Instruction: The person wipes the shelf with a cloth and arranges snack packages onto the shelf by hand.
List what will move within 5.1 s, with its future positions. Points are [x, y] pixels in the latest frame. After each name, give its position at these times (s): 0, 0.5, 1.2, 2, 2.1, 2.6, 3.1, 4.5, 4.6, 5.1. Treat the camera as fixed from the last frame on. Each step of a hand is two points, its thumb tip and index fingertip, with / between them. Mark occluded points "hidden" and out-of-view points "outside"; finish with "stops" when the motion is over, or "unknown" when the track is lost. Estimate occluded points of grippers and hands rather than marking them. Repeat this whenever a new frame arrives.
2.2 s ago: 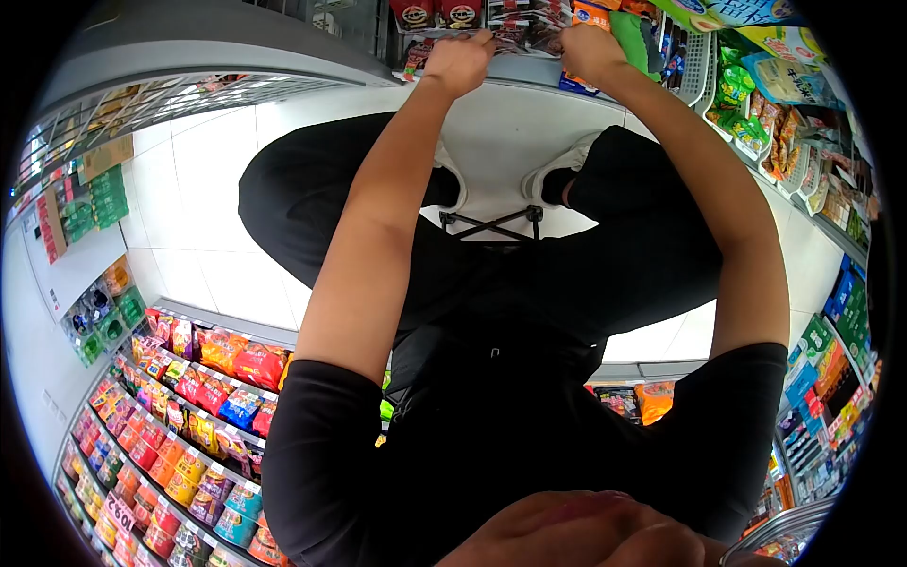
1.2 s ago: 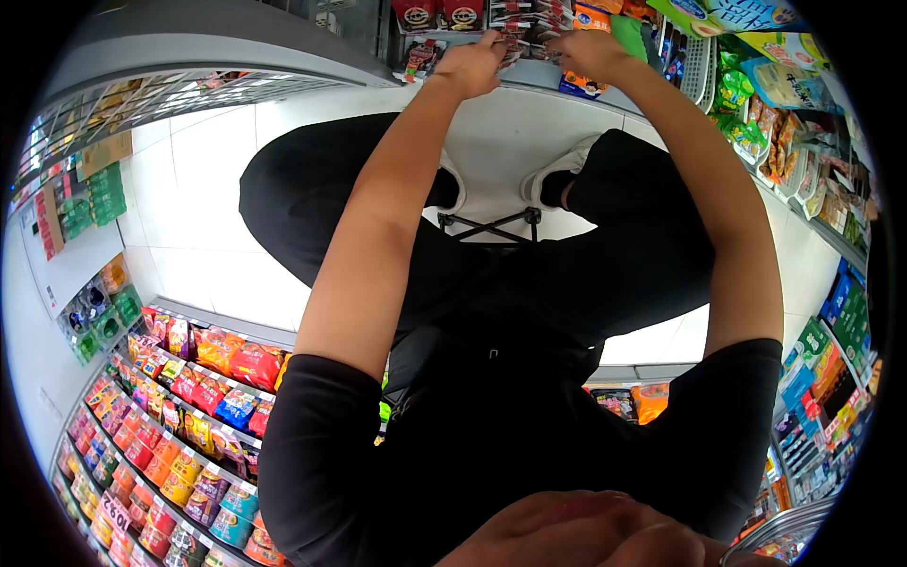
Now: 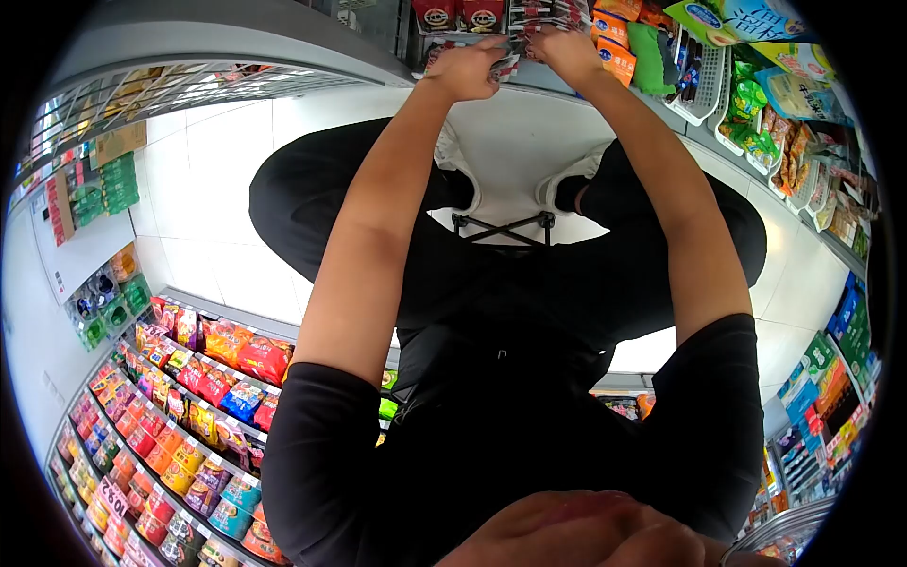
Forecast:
small red-and-black snack packet: [503, 65] [506, 86] hidden hidden hidden [519, 126] [510, 100] [516, 69] stops
small red-and-black snack packet: hidden hidden hidden hidden [532, 56] [538, 95] [556, 95] [559, 58] stops
left hand: [489, 79]/[501, 54] [490, 95]/[503, 72] [501, 92]/[509, 67] [507, 88]/[504, 60] [507, 90]/[502, 72] [540, 115]/[538, 110] [518, 112]/[511, 102] [502, 82]/[514, 50] stops
right hand: [534, 51]/[537, 42] [540, 55]/[532, 49] [538, 59]/[528, 52] [530, 59]/[523, 49] [532, 64]/[524, 50] [545, 111]/[549, 98] [569, 93]/[571, 86] [561, 63]/[570, 56] [566, 66]/[572, 60] [571, 58]/[568, 52]

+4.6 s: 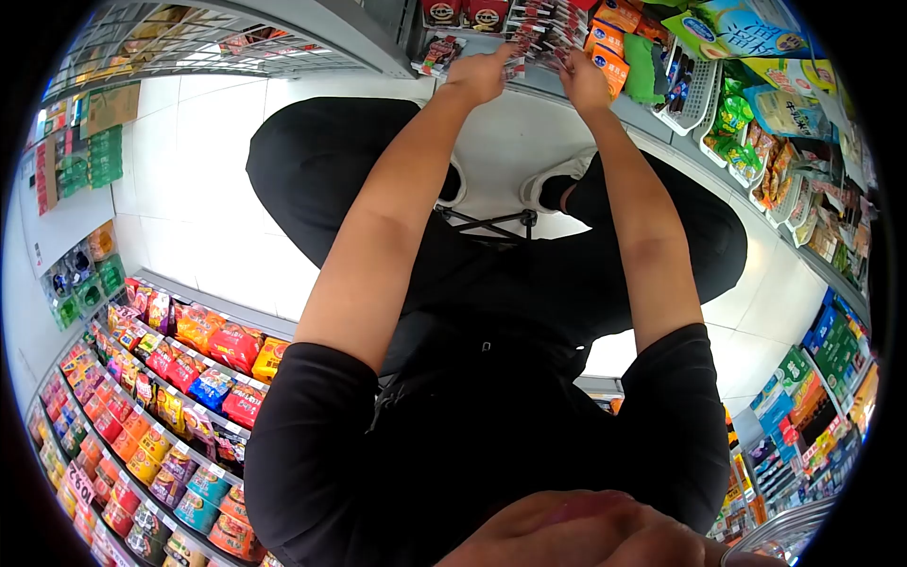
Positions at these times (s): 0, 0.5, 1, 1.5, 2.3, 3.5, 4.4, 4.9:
small red-and-black snack packet: [514, 67] [518, 68] [518, 69] [517, 70] [517, 69] [527, 51] [540, 5] [590, 2]
left hand: [500, 77]/[514, 47] [502, 75]/[515, 46] [503, 77]/[513, 46] [503, 80]/[514, 46] [502, 81]/[514, 47] [502, 47]/[518, 38] [528, 23]/[527, 13] [577, 27]/[570, 6]
right hand: [562, 68]/[568, 63] [568, 61]/[565, 56] [555, 68]/[558, 56] [552, 63]/[554, 57] [553, 69]/[557, 63] [598, 57]/[594, 41] [565, 49]/[571, 40] [601, 6]/outside

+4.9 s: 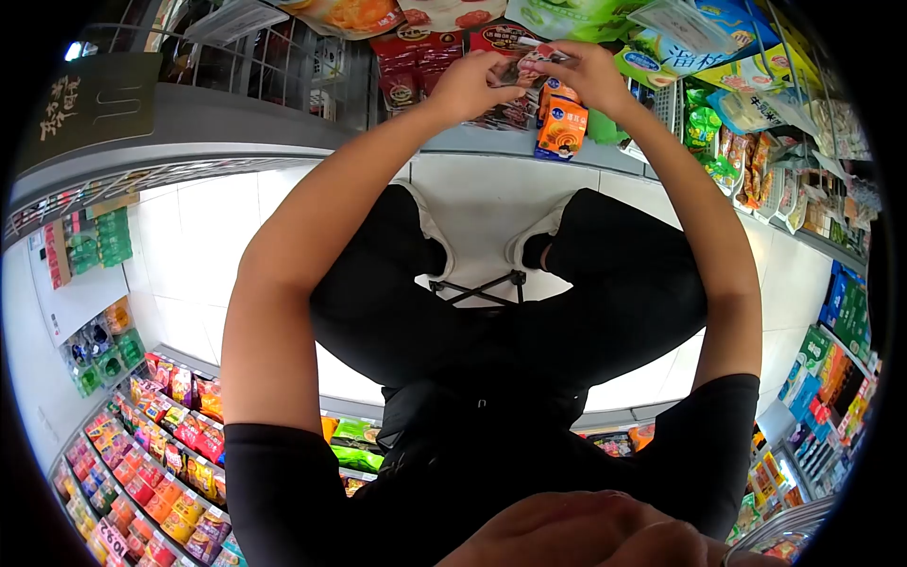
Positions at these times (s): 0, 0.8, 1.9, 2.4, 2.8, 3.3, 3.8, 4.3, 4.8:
small red-and-black snack packet: hidden hidden [417, 129] [413, 127] [413, 127] [437, 115] [510, 127] [510, 99] [533, 68]
small red-and-black snack packet: hidden hidden [415, 132] [410, 130] [411, 129] [429, 121] [494, 140] [490, 141] [490, 150]
left hand: [519, 96]/[510, 73] [505, 111]/[512, 90] [407, 134]/[404, 127] [418, 143]/[403, 125] [418, 144]/[398, 121] [438, 138]/[426, 110] [503, 158]/[497, 120] [496, 161]/[484, 101] [489, 172]/[485, 116]
right hand: [539, 67]/[540, 49] [536, 69]/[536, 59] [527, 83]/[523, 81] [531, 92]/[527, 88] [524, 73]/[522, 67] [515, 60]/[522, 59] [502, 126]/[500, 115] [514, 79]/[505, 78] [531, 56]/[534, 44]

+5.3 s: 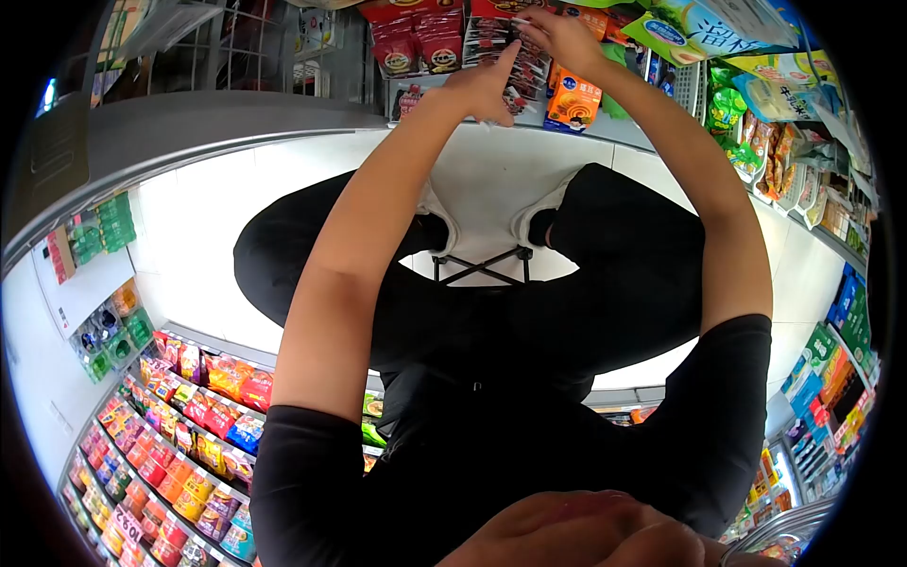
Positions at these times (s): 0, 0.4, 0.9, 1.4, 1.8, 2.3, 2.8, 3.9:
small red-and-black snack packet: [507, 108] [495, 105] [496, 112] [396, 193] [399, 175] [389, 155] [388, 151] [393, 146]
left hand: [505, 124]/[514, 49] [510, 114]/[521, 44] [501, 119]/[520, 55] [368, 218]/[417, 150] [373, 191]/[420, 125] [368, 179]/[404, 113] [366, 168]/[411, 104] [369, 166]/[413, 102]
right hand: [521, 27]/[523, 20] [525, 35]/[526, 23] [531, 47]/[525, 35] [540, 54]/[533, 46] [536, 53]/[525, 44] [521, 52]/[510, 44] [508, 40]/[510, 40] [505, 41]/[503, 39]

